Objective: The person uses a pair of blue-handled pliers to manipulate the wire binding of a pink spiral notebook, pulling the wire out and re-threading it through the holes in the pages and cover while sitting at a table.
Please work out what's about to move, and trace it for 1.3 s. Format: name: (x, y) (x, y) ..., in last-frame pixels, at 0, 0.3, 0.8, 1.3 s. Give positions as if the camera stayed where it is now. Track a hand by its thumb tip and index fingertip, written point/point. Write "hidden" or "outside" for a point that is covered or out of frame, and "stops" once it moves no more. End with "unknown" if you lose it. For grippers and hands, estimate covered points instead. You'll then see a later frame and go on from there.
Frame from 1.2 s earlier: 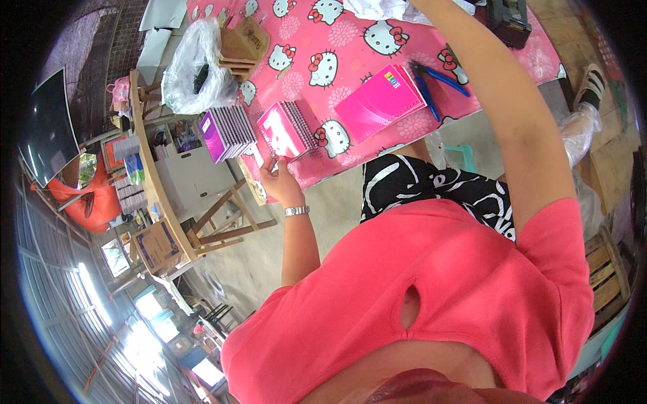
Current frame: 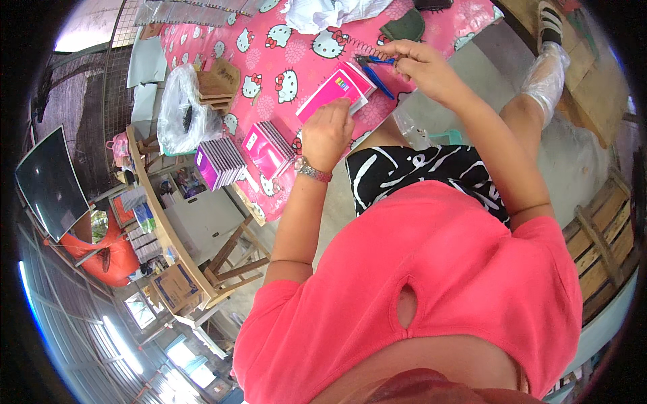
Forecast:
spiral wire coil: (364, 47) (361, 69) (368, 78) (371, 76)
left hand: (349, 113)/(347, 103) (328, 105)/(329, 91) (353, 118)/(350, 101) (355, 118)/(348, 102)
right hand: (395, 65)/(372, 51) (386, 77)/(376, 67) (387, 84)/(378, 76) (391, 85)/(383, 74)

